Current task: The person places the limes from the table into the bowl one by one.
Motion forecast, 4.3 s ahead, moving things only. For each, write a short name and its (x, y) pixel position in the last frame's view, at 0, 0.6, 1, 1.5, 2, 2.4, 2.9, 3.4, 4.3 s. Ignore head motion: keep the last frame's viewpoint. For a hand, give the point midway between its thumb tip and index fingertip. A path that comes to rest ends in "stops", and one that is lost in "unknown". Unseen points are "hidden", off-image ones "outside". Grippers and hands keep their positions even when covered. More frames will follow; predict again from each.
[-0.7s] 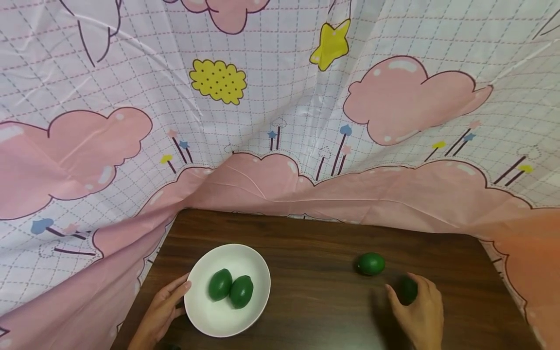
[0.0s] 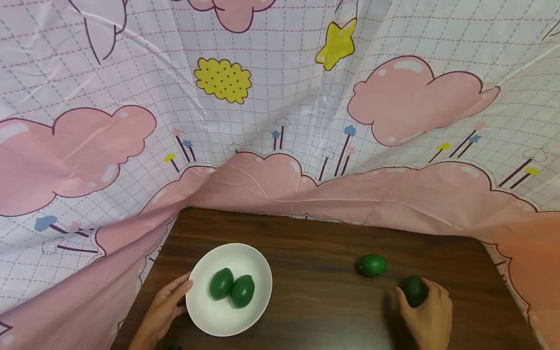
green lime: (414, 291) (415, 295) (414, 298) (413, 298) (411, 299) (408, 298) (402, 298) (389, 295) (361, 291)
right hand: (412, 283) (415, 288) (415, 291) (415, 292) (411, 293) (408, 292) (403, 291) (390, 289) (362, 285)

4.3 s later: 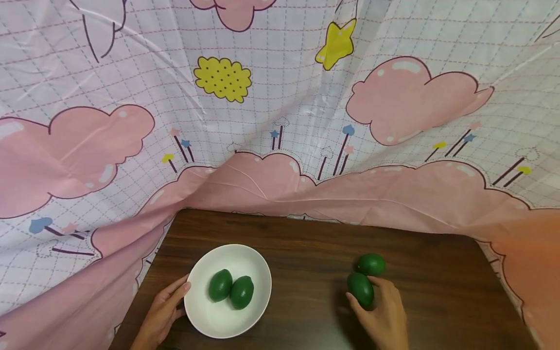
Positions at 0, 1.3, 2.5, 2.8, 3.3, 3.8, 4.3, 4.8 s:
green lime: (361, 290) (344, 285) (322, 283) (313, 283) (302, 282) (293, 281) (288, 281) (279, 282)
right hand: (361, 284) (344, 280) (322, 278) (312, 280) (302, 279) (293, 278) (288, 277) (278, 278)

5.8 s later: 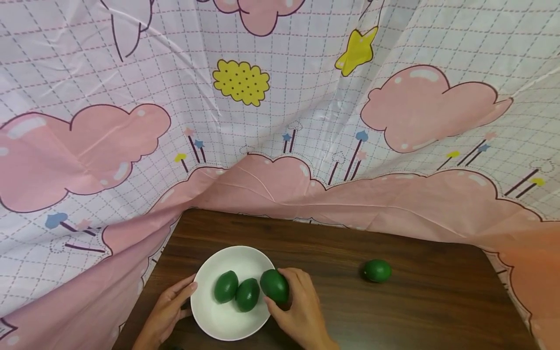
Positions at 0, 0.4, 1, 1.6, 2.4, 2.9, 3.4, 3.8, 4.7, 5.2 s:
green lime: (275, 286) (268, 288) (257, 285) stops
right hand: (275, 282) (271, 285) (275, 283) (285, 282) (299, 278) (302, 278) (310, 278) (319, 276) (336, 269) (345, 268)

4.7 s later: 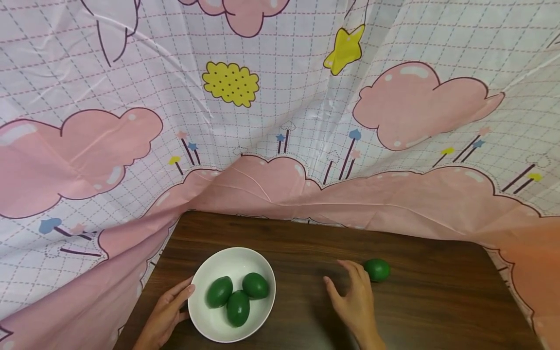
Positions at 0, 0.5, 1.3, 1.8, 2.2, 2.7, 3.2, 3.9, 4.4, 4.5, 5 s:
green lime: (376, 270) (376, 270) (376, 270) (376, 270) (376, 270) (374, 273) (375, 277) (367, 286) (368, 289) (367, 289) (355, 288)
right hand: (334, 269) (342, 268) (356, 267) (361, 266) (364, 266) (371, 266) (373, 270) (368, 279) (366, 282) (364, 280) (353, 281)

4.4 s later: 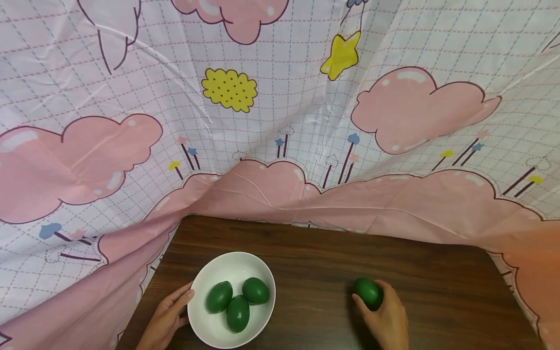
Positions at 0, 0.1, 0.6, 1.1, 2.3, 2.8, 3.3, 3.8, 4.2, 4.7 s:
green lime: (368, 294) (367, 293) (355, 293) (344, 291) (320, 287) (309, 287) (305, 287) (302, 287) (298, 286) (293, 285)
right hand: (367, 286) (365, 285) (354, 286) (342, 285) (320, 282) (308, 282) (305, 282) (302, 281) (298, 281) (294, 281)

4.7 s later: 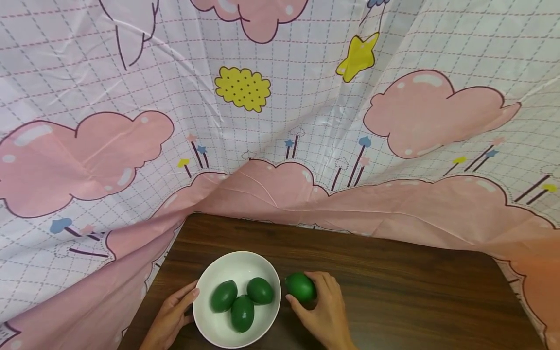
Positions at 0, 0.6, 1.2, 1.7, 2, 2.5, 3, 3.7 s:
green lime: (300, 288) (294, 287) (288, 288) (282, 289) (279, 290) (273, 292) (268, 296) (261, 306)
right hand: (299, 283) (292, 283) (287, 283) (281, 285) (278, 286) (272, 289) (267, 292) (271, 290)

